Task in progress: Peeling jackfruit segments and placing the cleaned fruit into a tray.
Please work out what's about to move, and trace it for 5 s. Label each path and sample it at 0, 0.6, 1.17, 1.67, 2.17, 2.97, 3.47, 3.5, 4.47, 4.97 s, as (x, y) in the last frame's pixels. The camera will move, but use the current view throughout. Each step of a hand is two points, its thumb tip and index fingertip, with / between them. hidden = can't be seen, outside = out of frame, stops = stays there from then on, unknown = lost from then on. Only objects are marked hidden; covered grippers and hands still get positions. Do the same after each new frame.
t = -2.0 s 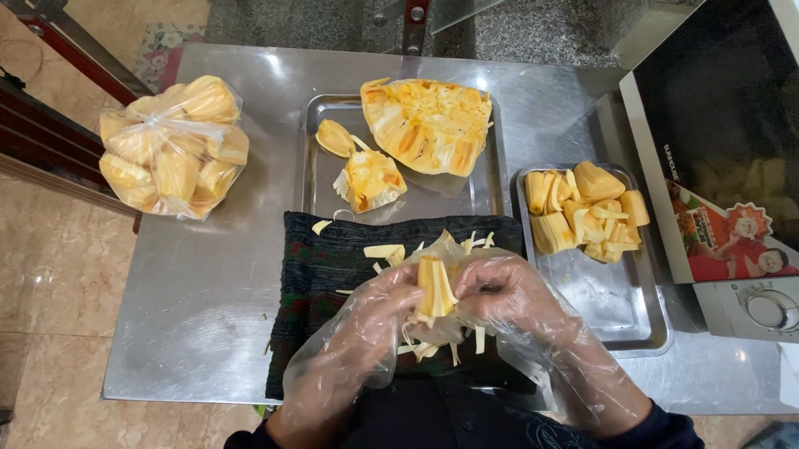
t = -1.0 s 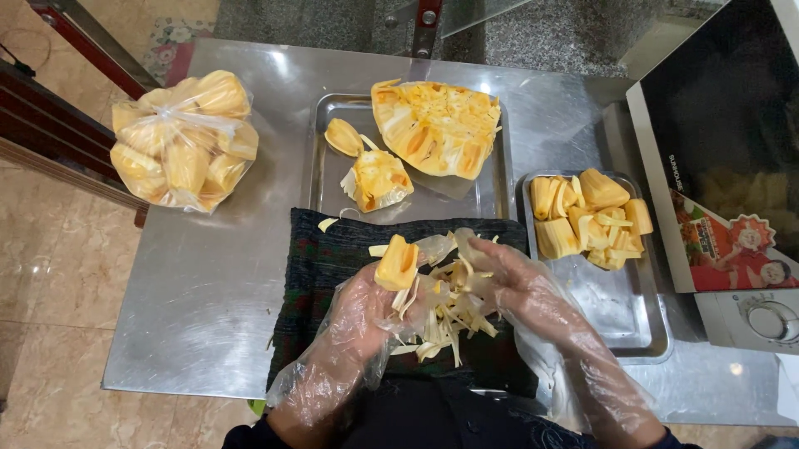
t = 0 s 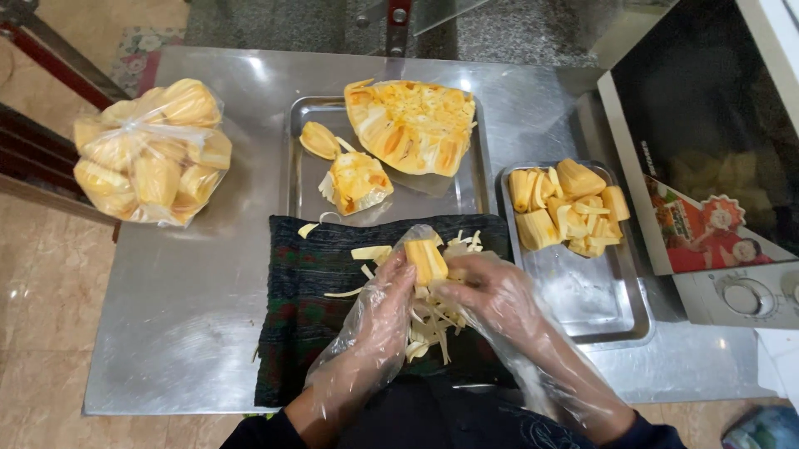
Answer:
yellow jackfruit pod: (426, 261) (543, 262) (609, 213) (610, 222) stops
left hand: (411, 269)/(416, 254) (435, 288)/(449, 275) (412, 283)/(424, 273) (383, 256)/(418, 245) (374, 256)/(411, 237) (313, 254)/(381, 215) (266, 281)/(308, 220) (264, 282)/(306, 220) (224, 232)/(270, 189) (193, 219)/(232, 186)
right hand: (431, 286)/(440, 261) (560, 280)/(556, 265) (601, 235)/(608, 225) (625, 226)/(628, 211) (419, 285)/(429, 257) (421, 264)/(425, 249) (439, 275)/(455, 256) (442, 272)/(457, 260) (325, 349)/(341, 353) (317, 345)/(334, 345)

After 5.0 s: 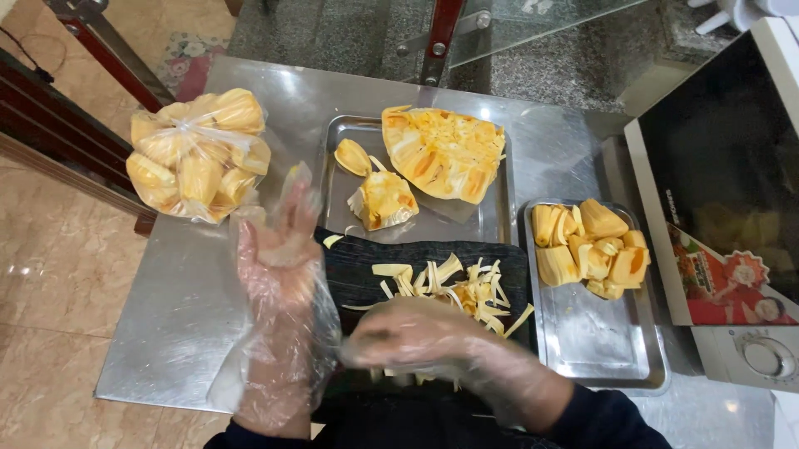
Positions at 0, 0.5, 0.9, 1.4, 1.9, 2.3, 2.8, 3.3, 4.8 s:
small jackfruit chunk: (385, 201) (385, 201) (379, 198) (363, 203) (381, 272) (412, 284) (467, 315) (449, 312) (451, 342)
left hand: (239, 220)/(278, 193) (345, 221)/(333, 203) (364, 202)/(356, 186) (331, 187)/(348, 187) (349, 253)/(423, 252) (375, 286)/(408, 273) (471, 321)/(460, 292) (482, 369)/(390, 286) (450, 379)/(403, 269)
right hand: (342, 354)/(354, 356) (427, 238)/(432, 173) (402, 205)/(421, 156) (392, 218)/(399, 157) (526, 281)/(515, 227) (535, 330)/(520, 253) (498, 342)/(491, 259) (517, 323)/(481, 269) (491, 307)/(451, 276)

